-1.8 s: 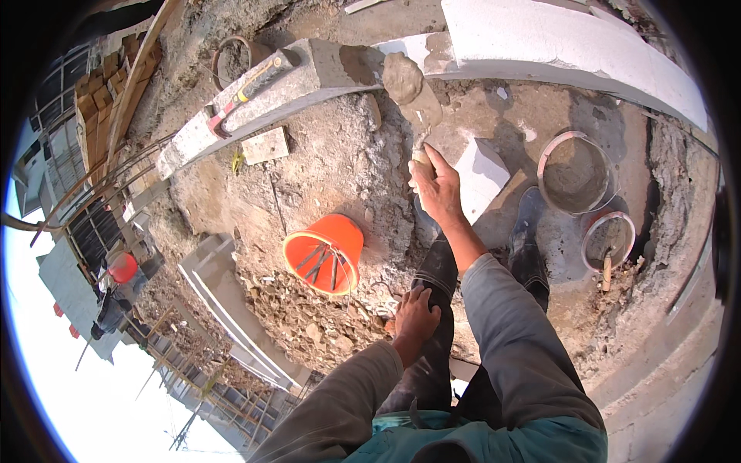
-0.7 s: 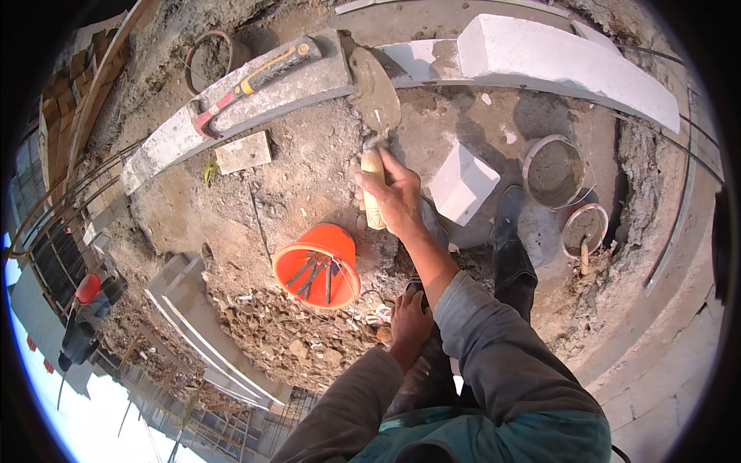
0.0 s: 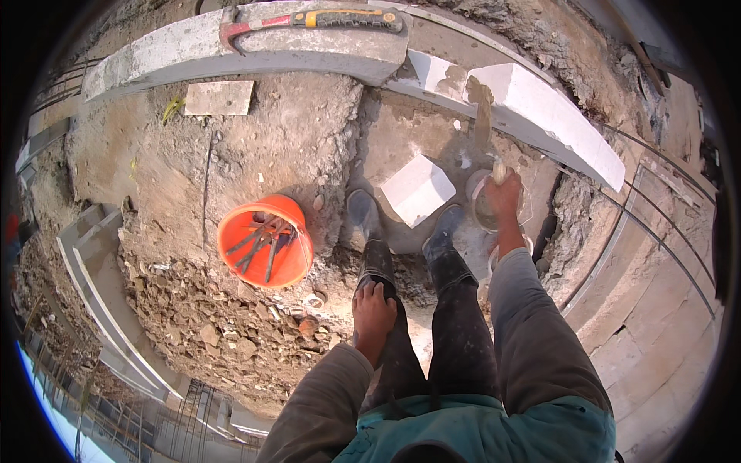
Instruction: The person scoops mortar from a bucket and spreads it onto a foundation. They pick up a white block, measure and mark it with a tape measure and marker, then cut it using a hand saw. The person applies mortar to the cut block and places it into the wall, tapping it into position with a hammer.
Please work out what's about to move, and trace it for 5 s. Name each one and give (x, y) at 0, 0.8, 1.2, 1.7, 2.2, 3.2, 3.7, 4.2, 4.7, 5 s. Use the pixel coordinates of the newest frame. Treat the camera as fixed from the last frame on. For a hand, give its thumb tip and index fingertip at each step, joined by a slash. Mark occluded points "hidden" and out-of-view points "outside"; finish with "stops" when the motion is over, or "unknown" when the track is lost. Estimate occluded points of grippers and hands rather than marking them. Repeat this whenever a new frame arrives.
large wooden-handled trowel: (484, 130) (503, 116) (492, 127) (522, 221) (488, 201) (457, 100) (513, 112) (460, 132) (424, 137) (433, 92)
left hand: (391, 299)/(380, 283) (385, 299)/(375, 283) (387, 301)/(377, 285) (387, 301)/(378, 286) (385, 311)/(376, 296) (388, 302)/(379, 287) (389, 300)/(379, 285) (389, 302)/(378, 287) (381, 304)/(371, 290) (374, 308)/(366, 293)
right hand: (483, 178)/(500, 167) (489, 162)/(501, 158) (484, 174)/(496, 166) (507, 253)/(510, 248) (488, 226)/(494, 220) (459, 125)/(460, 128) (506, 148)/(504, 143) (468, 182)/(470, 174) (419, 170)/(427, 165) (413, 123)/(430, 118)

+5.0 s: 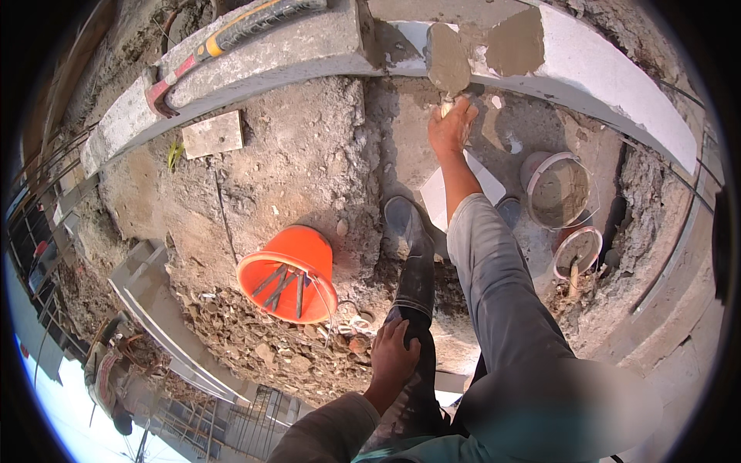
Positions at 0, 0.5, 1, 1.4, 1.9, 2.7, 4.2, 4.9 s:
large wooden-handled trowel: (448, 69) (471, 72) (427, 83) (422, 110) (551, 203) (478, 122) (566, 205) (549, 217)
small cut white block: (446, 194) (446, 194) (446, 194) (446, 194) (446, 194) (446, 194) (446, 194) (472, 226)
left hand: (414, 340)/(405, 322) (410, 338)/(402, 320) (412, 338)/(404, 320) (413, 337)/(405, 320) (415, 339)/(407, 321) (419, 339)/(409, 322) (458, 251)/(434, 213) (442, 243)/(427, 231)
right hand: (435, 113)/(454, 102) (447, 117)/(462, 111) (410, 116)/(425, 108) (432, 143)/(442, 128) (540, 238)/(546, 235) (462, 167)/(478, 156) (551, 235)/(568, 226) (469, 246)/(517, 194)

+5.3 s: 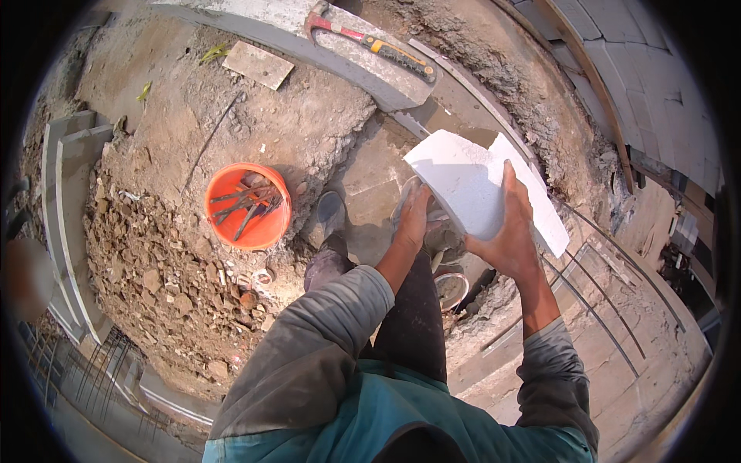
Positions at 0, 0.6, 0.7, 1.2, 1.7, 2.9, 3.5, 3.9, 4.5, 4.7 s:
small cut white block: (461, 179) (458, 121) (459, 117) (454, 122) (459, 124) (461, 124) (453, 121) stops
red claw hammer with black and yellow grip: (374, 45) (374, 45) (374, 45) (374, 45) (374, 45) (374, 45) (441, 54) (507, 99) (515, 154) (511, 159)
left hand: (418, 186)/(426, 183) (426, 134)/(438, 136) (427, 131)/(438, 134) (419, 124)/(432, 131) (419, 122)/(428, 128) (459, 134)/(424, 134) (434, 138)/(430, 133) (432, 140)/(429, 148) stops
right hand: (472, 235)/(511, 163) (484, 152)/(488, 80) (482, 146)/(486, 76) (458, 135)/(464, 78) (454, 135)/(459, 76) (470, 101)/(473, 90) (424, 101)/(420, 83) (488, 118)/(487, 123) (503, 191)/(502, 173) (499, 193)/(499, 174)

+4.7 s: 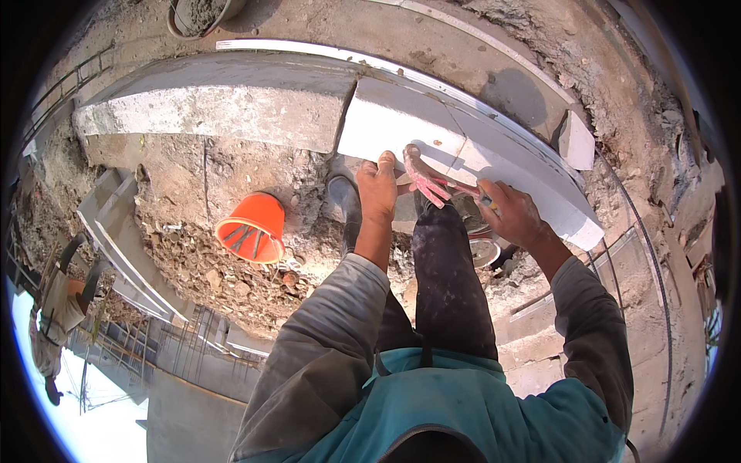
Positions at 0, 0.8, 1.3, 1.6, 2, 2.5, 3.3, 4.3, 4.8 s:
red claw hammer with black and yellow grip: (472, 193) (480, 203) (486, 221) (457, 233) (442, 243) (421, 290) (418, 292) (472, 272) (481, 257)
left hand: (385, 151)/(391, 164) (392, 144)/(397, 152) (379, 184)/(377, 157) (365, 164)/(389, 141) (366, 167)/(378, 142) (260, 218)/(258, 216) (242, 214)/(243, 214) (479, 142)/(483, 140) (477, 144)/(483, 143)
right hand: (482, 207)/(482, 183) (485, 209)/(490, 188) (489, 219)/(503, 202) (461, 216)/(473, 198) (448, 233)/(452, 225) (435, 285)/(438, 287) (418, 297)/(420, 296) (449, 258)/(450, 244) (462, 237)/(464, 222)

